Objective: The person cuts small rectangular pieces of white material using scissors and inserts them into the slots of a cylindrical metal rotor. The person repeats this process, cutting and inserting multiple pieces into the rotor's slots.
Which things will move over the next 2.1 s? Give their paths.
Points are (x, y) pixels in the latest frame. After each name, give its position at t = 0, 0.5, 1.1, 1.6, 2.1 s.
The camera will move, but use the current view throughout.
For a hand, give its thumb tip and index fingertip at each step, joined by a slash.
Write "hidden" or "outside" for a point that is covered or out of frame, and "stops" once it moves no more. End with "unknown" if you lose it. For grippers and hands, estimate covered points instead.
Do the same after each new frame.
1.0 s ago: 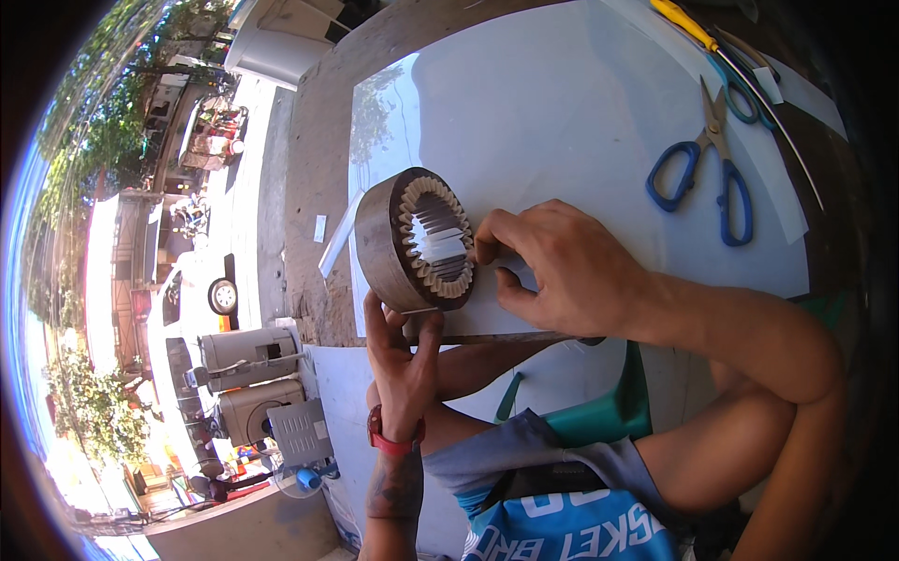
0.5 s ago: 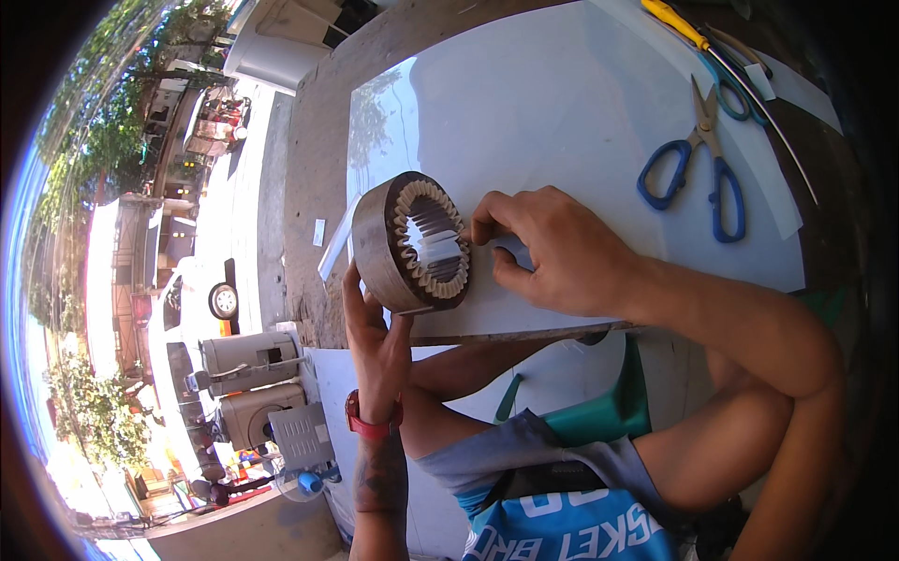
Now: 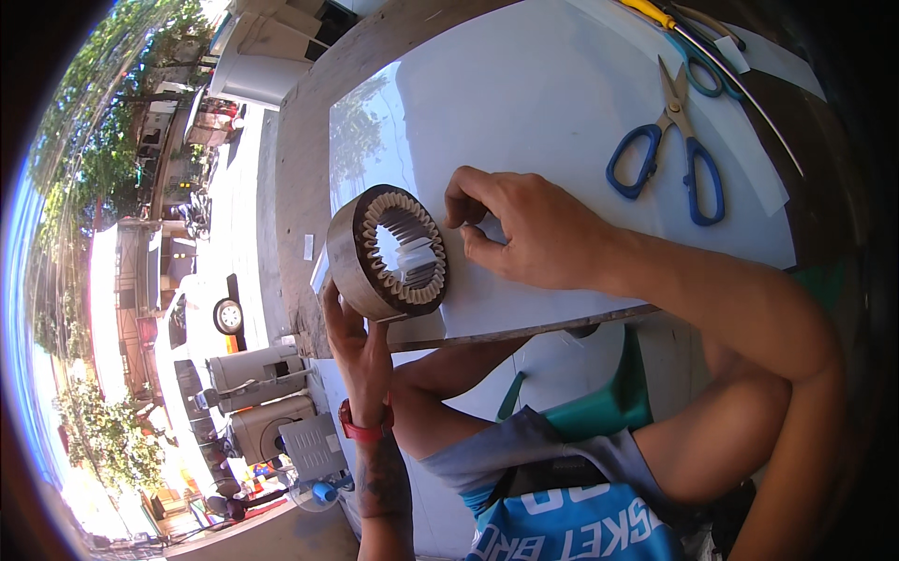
left hand: (382, 304)/(342, 269) (503, 403)/(501, 386) (571, 381)/(569, 371) (573, 383)/(569, 373) (581, 377)/(579, 365)
right hand: (468, 238)/(467, 216) (474, 219)/(472, 206) (477, 227)/(475, 215) (475, 242)/(467, 228) (464, 226)/(459, 207)

